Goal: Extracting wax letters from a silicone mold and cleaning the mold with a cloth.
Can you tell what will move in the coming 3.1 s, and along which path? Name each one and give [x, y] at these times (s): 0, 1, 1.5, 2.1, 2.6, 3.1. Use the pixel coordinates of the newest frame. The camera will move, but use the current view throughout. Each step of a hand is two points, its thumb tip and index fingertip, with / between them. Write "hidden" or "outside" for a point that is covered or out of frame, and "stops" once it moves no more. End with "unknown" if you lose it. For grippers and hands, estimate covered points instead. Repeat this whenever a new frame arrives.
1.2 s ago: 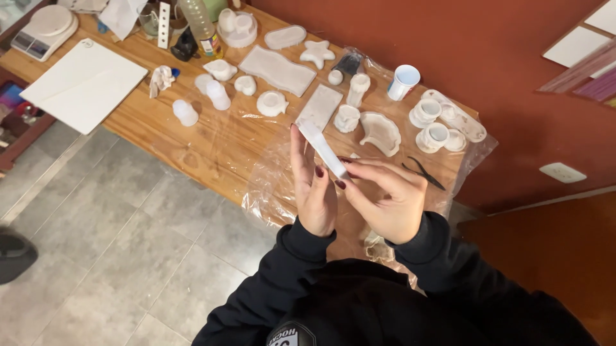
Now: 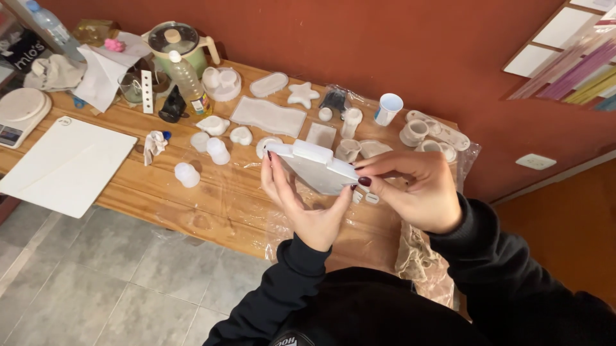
white tree-shaped silicone mold: [312, 168] [329, 191] [323, 203] [322, 199] [324, 198] [320, 192]
left hand: [348, 185]/[270, 154] [305, 204]/[325, 166] [286, 204]/[323, 170] [284, 194]/[315, 166] [284, 195]/[320, 167] [277, 189]/[319, 157]
right hand: [372, 179]/[364, 171] [345, 191]/[335, 181] [324, 206]/[318, 192] [327, 189]/[320, 174] [346, 174]/[335, 168] [349, 165]/[347, 157]

